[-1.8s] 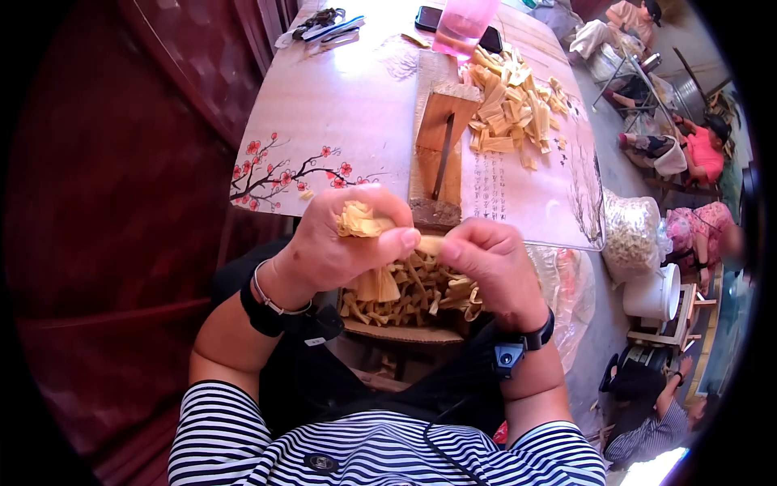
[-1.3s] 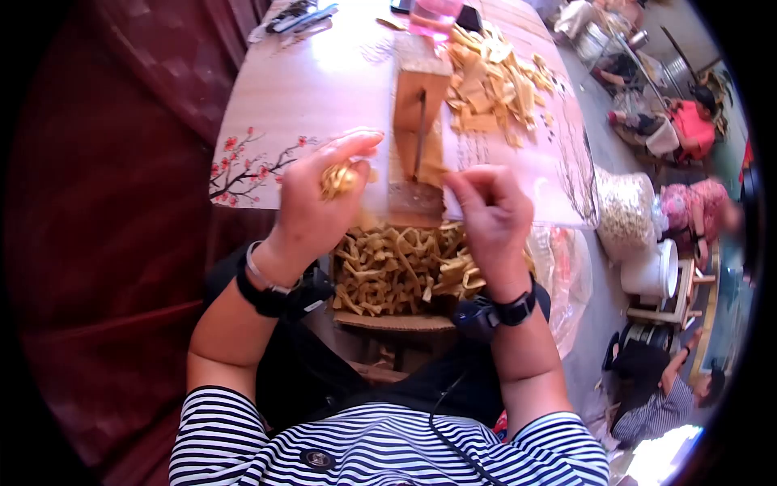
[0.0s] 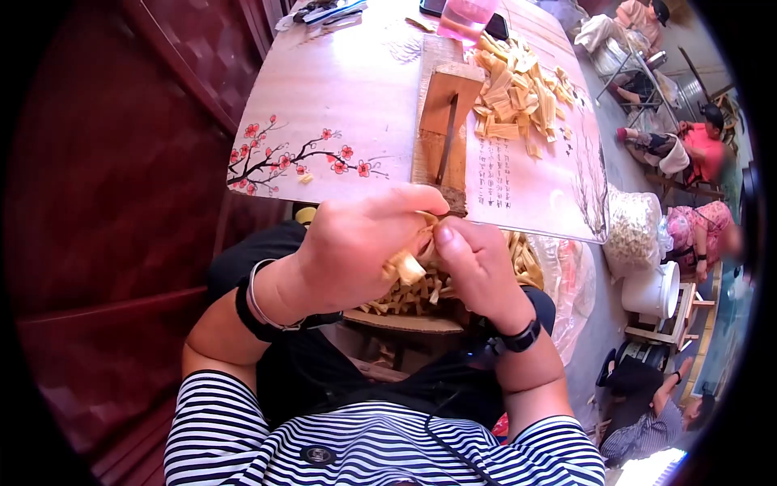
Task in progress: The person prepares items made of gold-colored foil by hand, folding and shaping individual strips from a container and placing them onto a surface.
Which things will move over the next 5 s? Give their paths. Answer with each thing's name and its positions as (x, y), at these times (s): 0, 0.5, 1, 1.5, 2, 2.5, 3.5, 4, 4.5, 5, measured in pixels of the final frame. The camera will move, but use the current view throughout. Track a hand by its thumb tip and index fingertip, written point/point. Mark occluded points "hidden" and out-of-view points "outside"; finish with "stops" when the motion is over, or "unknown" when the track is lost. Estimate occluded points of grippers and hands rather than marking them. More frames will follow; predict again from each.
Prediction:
bunch of knotted golden strips: (404, 266) (368, 210) (386, 166) (387, 344) (391, 299) (410, 264) (393, 148) hidden hidden hidden
long golden strip: (429, 226) (424, 238) (475, 159) (430, 343) (418, 262) (426, 221) (455, 164) (442, 210) (433, 266) (412, 234)
left hand: (425, 238)/(415, 231) (415, 239)/(418, 224) (401, 157)/(400, 154) (421, 367)/(427, 349) (429, 275)/(435, 236) (422, 240)/(422, 231) (410, 149)/(406, 147) (429, 201)/(444, 180) (446, 326)/(472, 267) (436, 247)/(432, 213)
right hand: (436, 231)/(424, 248) (435, 236)/(432, 263) (484, 169)/(495, 171) (444, 294)/(457, 280) (416, 234)/(404, 242) (422, 231)/(426, 244) (475, 158)/(487, 163) (439, 225)/(445, 228) (452, 220)/(447, 222) (446, 214)/(439, 220)

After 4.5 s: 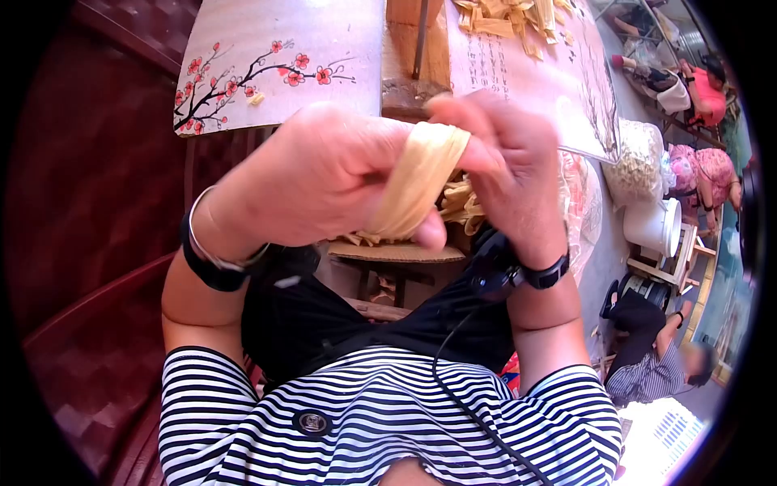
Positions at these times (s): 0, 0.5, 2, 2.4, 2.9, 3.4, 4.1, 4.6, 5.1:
bunch of knotted golden strips: hidden hidden (326, 46) (333, 101) (353, 229) (379, 183) (311, 109) (301, 76) (366, 269)
long golden strip: (419, 179) (383, 136) (460, 40) (415, 169) (385, 192) (396, 134) (409, 124) (445, 71) (438, 269)
left hand: (443, 265)/(474, 178) (420, 151)/(408, 102) (362, 46)/(355, 52) (453, 196)/(434, 210) (423, 225)/(433, 162) (379, 148)/(389, 132) (378, 111)/(372, 99) (350, 44)/(350, 62) (417, 356)/(418, 340)
right hand: (439, 116)/(433, 120) (430, 106)/(421, 118) (469, 56)/(486, 61) (416, 209)/(448, 183) (381, 171)/(370, 209) (390, 156)/(399, 142) (435, 114)/(440, 141) (460, 73)/(473, 75) (455, 175)/(480, 156)

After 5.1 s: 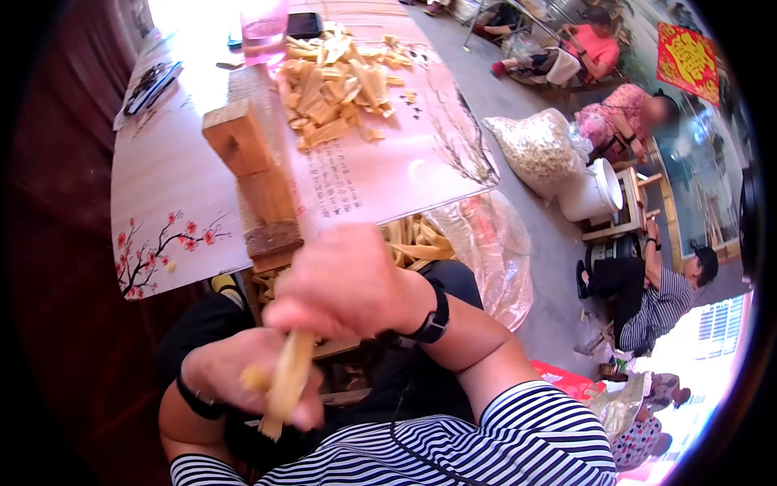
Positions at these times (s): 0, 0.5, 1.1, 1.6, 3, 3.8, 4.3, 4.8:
bunch of knotted golden strips: (256, 379) (230, 350) (147, 310) (187, 268) (264, 347) (152, 314) (190, 256) (204, 260)
long golden strip: (291, 371) (233, 301) (240, 289) (258, 252) (274, 303) (229, 299) (254, 245) (267, 231)
left hand: (306, 426)/(314, 416) (261, 296)/(243, 276) (187, 285)/(193, 279) (225, 256)/(226, 245) (280, 309)/(262, 280) (171, 289)/(195, 264) (221, 245)/(217, 238) (218, 226)/(222, 229)
right hand: (272, 313)/(292, 290) (262, 270)/(251, 263) (270, 264)/(287, 309) (284, 240)/(291, 237) (261, 274)/(256, 269) (269, 280)/(284, 325) (279, 235)/(290, 234) (284, 231)/(296, 229)

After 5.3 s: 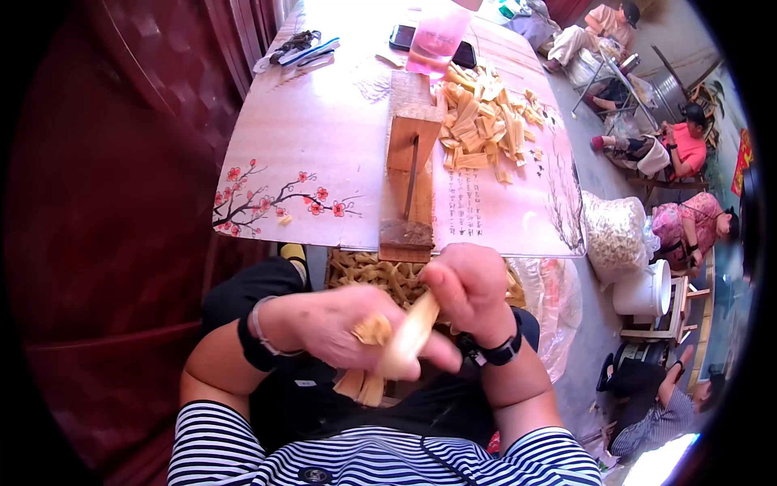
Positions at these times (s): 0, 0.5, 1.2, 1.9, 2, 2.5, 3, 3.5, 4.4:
bunch of knotted golden strips: (370, 334) (376, 306) (366, 295) (341, 241) (342, 227) (355, 195) (404, 321) hidden hidden
long golden strip: (410, 334) (393, 266) (409, 270) (404, 258) (407, 236) (441, 195) hidden hidden hidden
left hand: (413, 382)/(442, 361) (409, 280)/(406, 250) (396, 271)/(402, 265) (383, 254)/(384, 248) (385, 233)/(384, 228) (376, 198)/(378, 196) (400, 334)/(403, 309) (408, 296)/(417, 274) (428, 303)/(426, 304)
right hand: (419, 276)/(429, 278) (420, 258)/(410, 254) (393, 299)/(394, 275) (416, 258)/(414, 282) (427, 237)/(422, 245) (447, 198)/(446, 199) (519, 186)/(524, 164) (424, 295)/(424, 282) (539, 344)/(548, 340)

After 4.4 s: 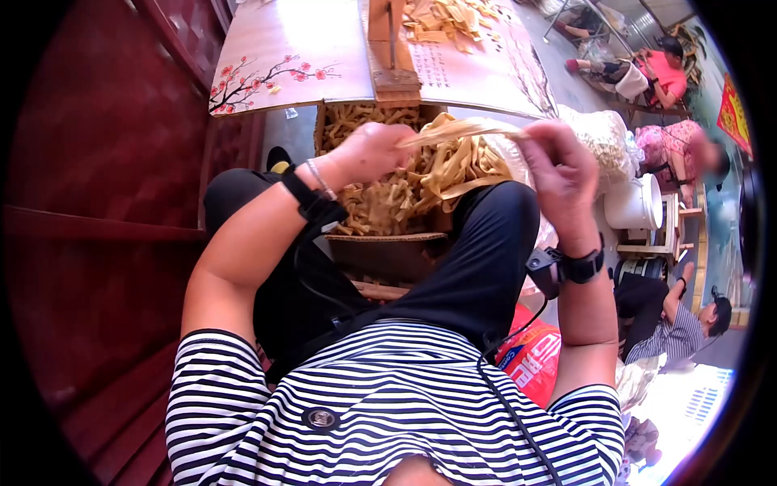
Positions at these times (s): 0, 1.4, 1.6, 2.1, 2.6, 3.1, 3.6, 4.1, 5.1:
long golden strip: (464, 129) (430, 165) (457, 110) (398, 82) (401, 76) (377, 57) (393, 49) (391, 62) (388, 97)
small bunch of golden knots: hidden hidden hidden hidden hidden hidden hidden (360, 73) (367, 111)
left hand: (412, 149)/(411, 155) (435, 151)/(434, 177) (473, 138)/(487, 135) (421, 71)/(422, 44) (391, 75)/(395, 68) (366, 40)/(371, 34) (372, 48)/(372, 44) (393, 77)/(399, 92) (405, 113)/(411, 73)
right hand: (520, 144)/(527, 137) (410, 131)/(433, 126) (433, 52)/(449, 76) (406, 67)/(399, 71) (403, 78)/(406, 99) (413, 64)/(419, 100) (416, 47)/(424, 55) (390, 90)/(402, 78) (393, 87)/(379, 96)

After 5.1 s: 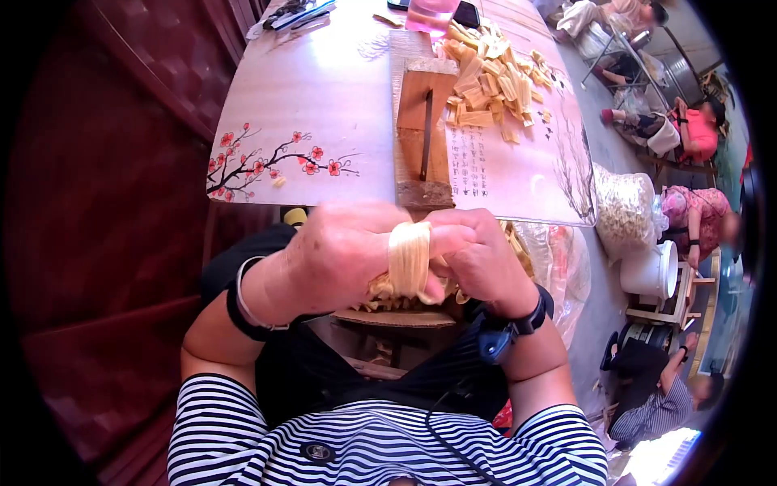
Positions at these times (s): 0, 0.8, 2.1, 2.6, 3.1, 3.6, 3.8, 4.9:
long golden strip: (409, 258) (418, 224) (428, 206) (431, 276) (411, 225) (391, 237) (401, 211) (443, 318)
small bunch of golden knots: (380, 287) hidden (371, 218) (390, 314) (386, 247) (278, 207) (317, 176) (419, 293)
left hand: (426, 292)/(443, 235) (406, 242)/(408, 228) (412, 192)/(420, 187) (408, 290)/(451, 254) (407, 231)/(417, 208) (349, 190)/(356, 199) (379, 193)/(381, 183) (447, 326)/(433, 329)
right hand: (418, 239)/(400, 241) (415, 235)/(419, 238) (431, 214)/(446, 211) (427, 238)/(427, 256) (429, 227)/(423, 227) (441, 240)/(434, 296) (437, 213)/(426, 264) (434, 276)/(442, 256)

